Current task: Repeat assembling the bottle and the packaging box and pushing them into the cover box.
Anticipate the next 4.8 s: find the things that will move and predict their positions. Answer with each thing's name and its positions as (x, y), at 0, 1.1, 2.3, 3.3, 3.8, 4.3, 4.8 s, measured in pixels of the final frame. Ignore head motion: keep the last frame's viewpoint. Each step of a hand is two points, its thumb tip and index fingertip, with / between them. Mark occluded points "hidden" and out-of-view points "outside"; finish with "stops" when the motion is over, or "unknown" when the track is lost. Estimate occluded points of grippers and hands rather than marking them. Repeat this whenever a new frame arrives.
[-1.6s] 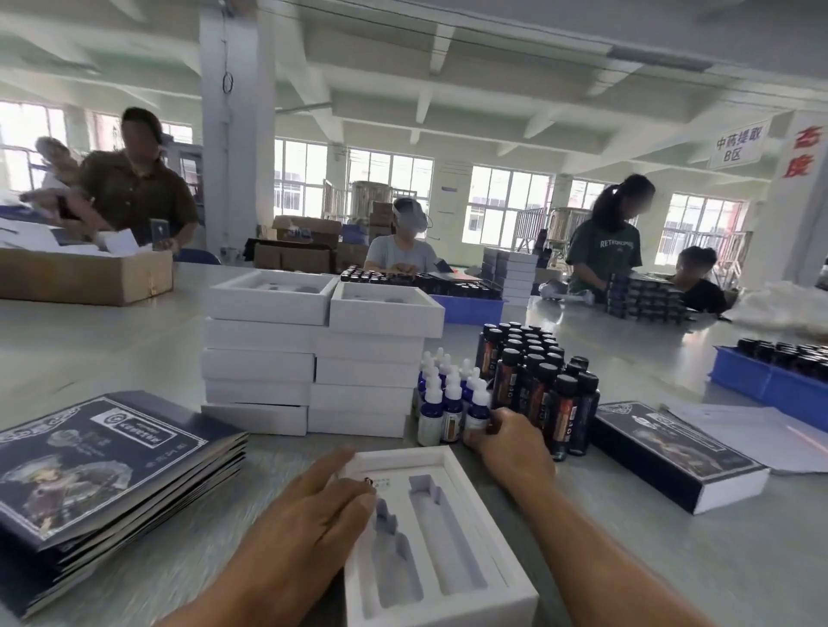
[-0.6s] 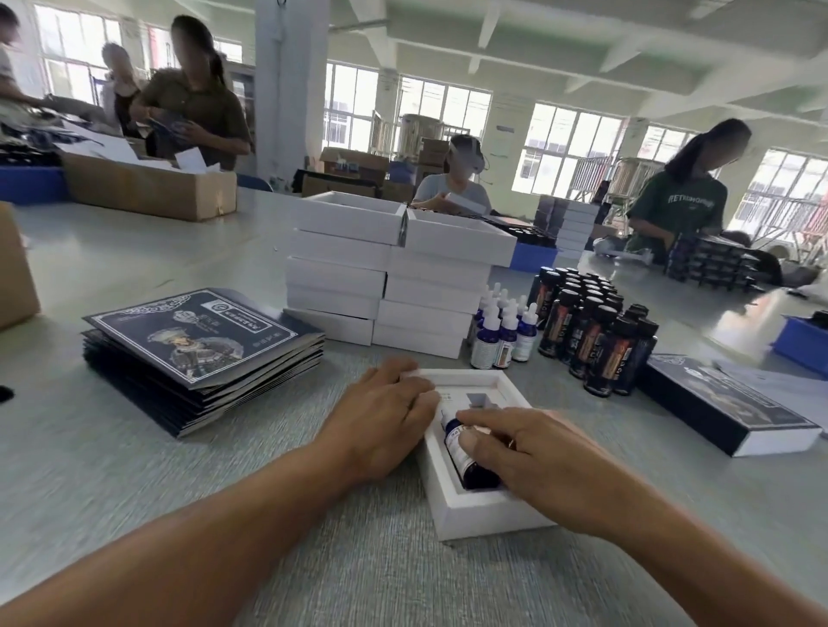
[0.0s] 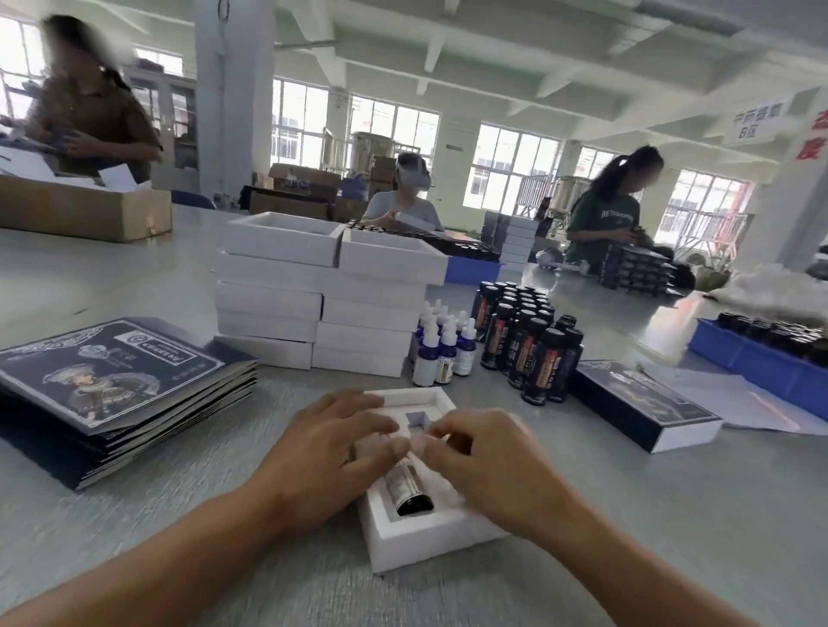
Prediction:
white foam tray: (424, 485) (450, 472) (433, 477) (431, 494) (455, 488) (478, 482) (499, 477)
blue dropper bottle: (404, 481) (425, 472) (411, 479) (537, 494) stops
black bottle with orange label: (542, 366) (545, 378) (446, 450) (436, 462) (529, 448) stops
navy printed box sleeve: (116, 370) (116, 370) (116, 370) (116, 370) (182, 389) (251, 408) (323, 428)
left hand: (403, 438)/(403, 426) (412, 445)/(422, 447) (406, 443)/(413, 432) (411, 464)/(387, 440) unknown
right hand: (409, 434)/(421, 451) (531, 390)/(550, 409) (446, 450)/(446, 426) (464, 469)/(469, 430) unknown

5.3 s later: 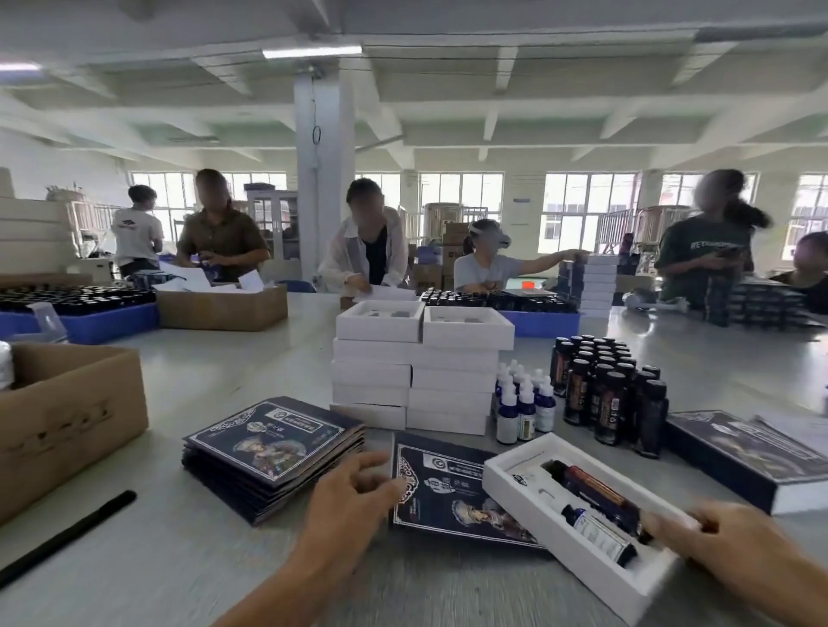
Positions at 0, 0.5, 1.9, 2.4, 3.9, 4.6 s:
white foam tray: (589, 520) (588, 519) (606, 527) (653, 589) (620, 571) (596, 571)
navy printed box sleeve: (455, 491) (466, 496) (457, 480) (430, 498) (434, 509) (448, 521)
left hand: (405, 484)/(394, 460) (418, 492)/(410, 473) (404, 470)/(421, 461) (377, 461)/(379, 457) (378, 470)/(385, 469) (403, 483)/(398, 465)
right hand: (647, 511)/(673, 549) (637, 521)/(670, 558) (676, 544)/(696, 551) (691, 540)/(726, 586) (666, 526)/(651, 545) (635, 529)/(632, 546)

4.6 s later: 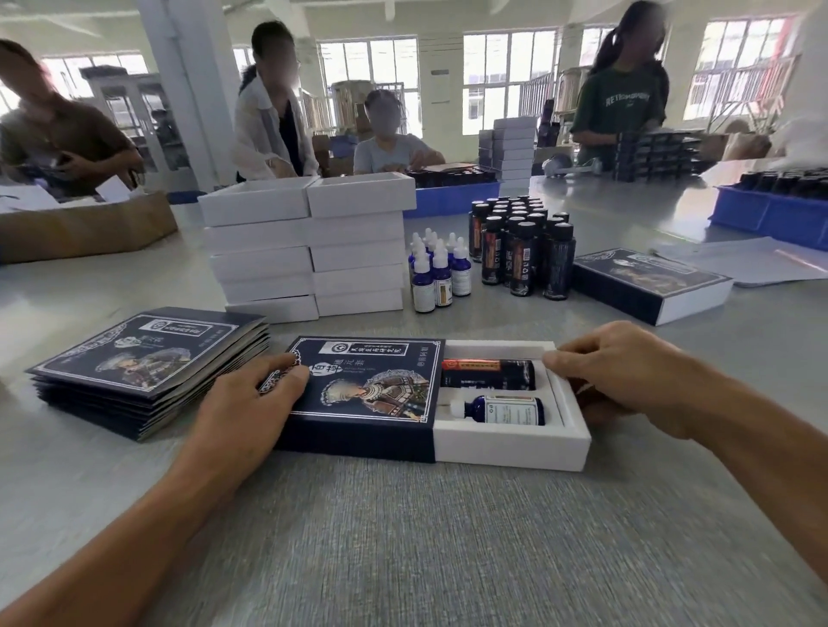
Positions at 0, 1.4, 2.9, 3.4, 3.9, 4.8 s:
white foam tray: (505, 403) hidden (823, 265) (691, 291) (689, 290) (680, 282)
navy printed box sleeve: (360, 393) (421, 399) (701, 249) (644, 261) stops
left hand: (302, 365)/(298, 350) (370, 381)/(347, 343) unknown
right hand: (538, 358)/(536, 374) (487, 381)/(483, 369) (803, 237)/(817, 243) (706, 249)/(730, 266) (704, 251)/(723, 276) (708, 242)/(716, 284)

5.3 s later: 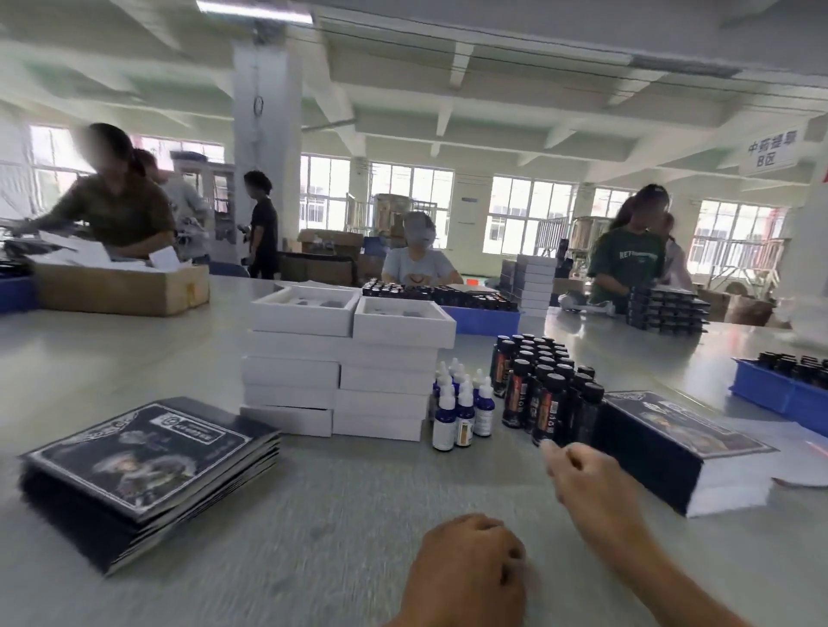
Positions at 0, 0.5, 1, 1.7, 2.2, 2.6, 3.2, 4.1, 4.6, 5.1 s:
white foam tray: (404, 322) (404, 322) (415, 320) (410, 518) (438, 536) (437, 534) (424, 528) (443, 540) (469, 527) (463, 530)
blue dropper bottle: (483, 408) (483, 408) (483, 408) (483, 408) (482, 404) (495, 413) (417, 532) (434, 543) stops
left hand: (518, 554)/(528, 538) (435, 429)/(442, 416) (405, 337)/(422, 300) (400, 526)/(401, 497) (412, 599)/(419, 566) (420, 621)/(426, 556) (462, 618)/(404, 464) outside/(402, 480) (410, 515)/(416, 473) (412, 520)/(419, 486)
right hand: (542, 441)/(552, 483) (462, 459)/(467, 481) (465, 460)/(464, 473) (490, 453)/(486, 456) (481, 414)/(488, 413) (483, 431)/(491, 436) (389, 523)/(393, 505) (484, 465)/(487, 480) (566, 436)/(592, 440) (561, 447)/(580, 460)

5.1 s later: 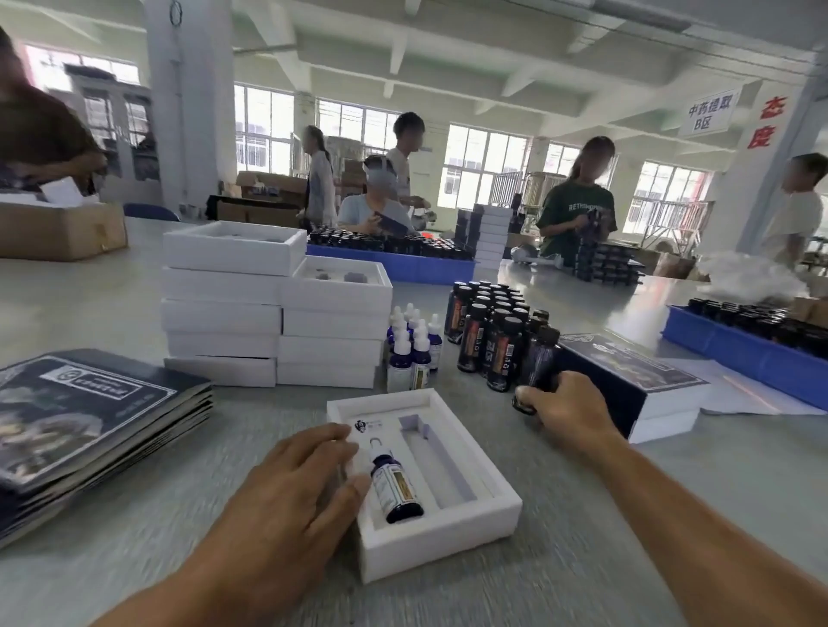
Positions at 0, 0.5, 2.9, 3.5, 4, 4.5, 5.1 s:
white foam tray: (420, 478) (397, 499) hidden (450, 504) (493, 492) (482, 482) (467, 490)
black bottle with orange label: (536, 370) (416, 465) (540, 595) stops
navy printed box sleeve: (78, 411) (78, 411) hidden (258, 451) (267, 466) (261, 461) (256, 459)
left hand: (364, 473)/(372, 436) (387, 511)/(397, 451) unknown
right hand: (517, 390)/(535, 402) (413, 474)/(425, 442) unknown

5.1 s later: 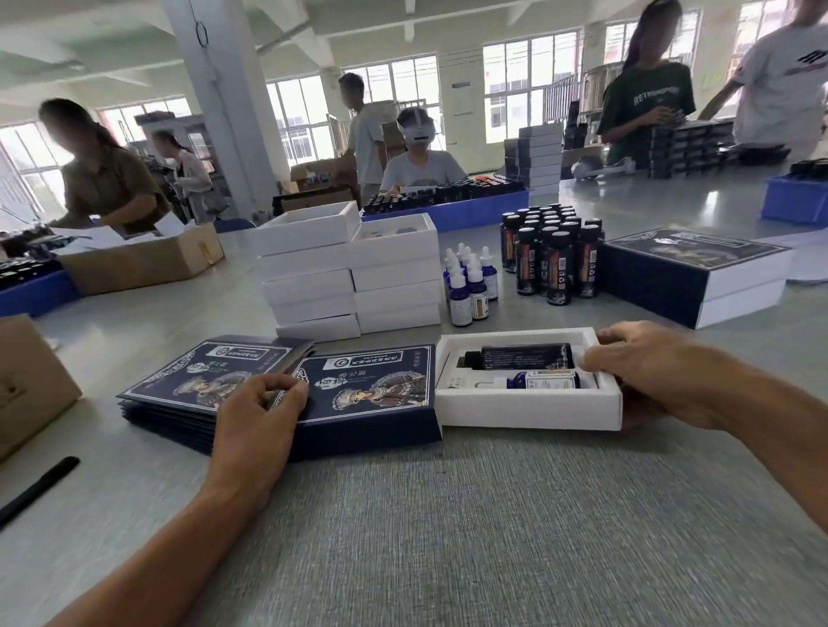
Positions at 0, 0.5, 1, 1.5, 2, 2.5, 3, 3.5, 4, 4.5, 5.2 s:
white foam tray: (528, 380) (533, 388) (532, 402) (517, 400) (576, 375) (643, 348) (719, 316) (768, 249) (739, 249) (719, 245) (719, 245)
navy printed box sleeve: (362, 394) (363, 397) (373, 404) (402, 401) (467, 392) (461, 376) (588, 331) (698, 233) (687, 225) (670, 218) (670, 218)
left hand: (308, 380)/(304, 382) (304, 381)/(303, 384) (310, 384)/(309, 368) (351, 385)/(337, 366) (418, 377)/(395, 352) (412, 374)/(398, 348) (466, 344)/(463, 334) (525, 388)/(521, 386) (524, 386)/(524, 378) (499, 389)/(505, 372) (292, 239)/(299, 205)
right hand: (574, 362)/(574, 356) (576, 371)/(569, 354) (563, 371)/(563, 378) (520, 375)/(530, 399) (512, 368)/(521, 395) (509, 351)/(515, 332) (659, 286)/(646, 255) (768, 218)/(796, 209) (750, 198)/(789, 214) (493, 342)/(518, 365) (490, 341)/(501, 347)

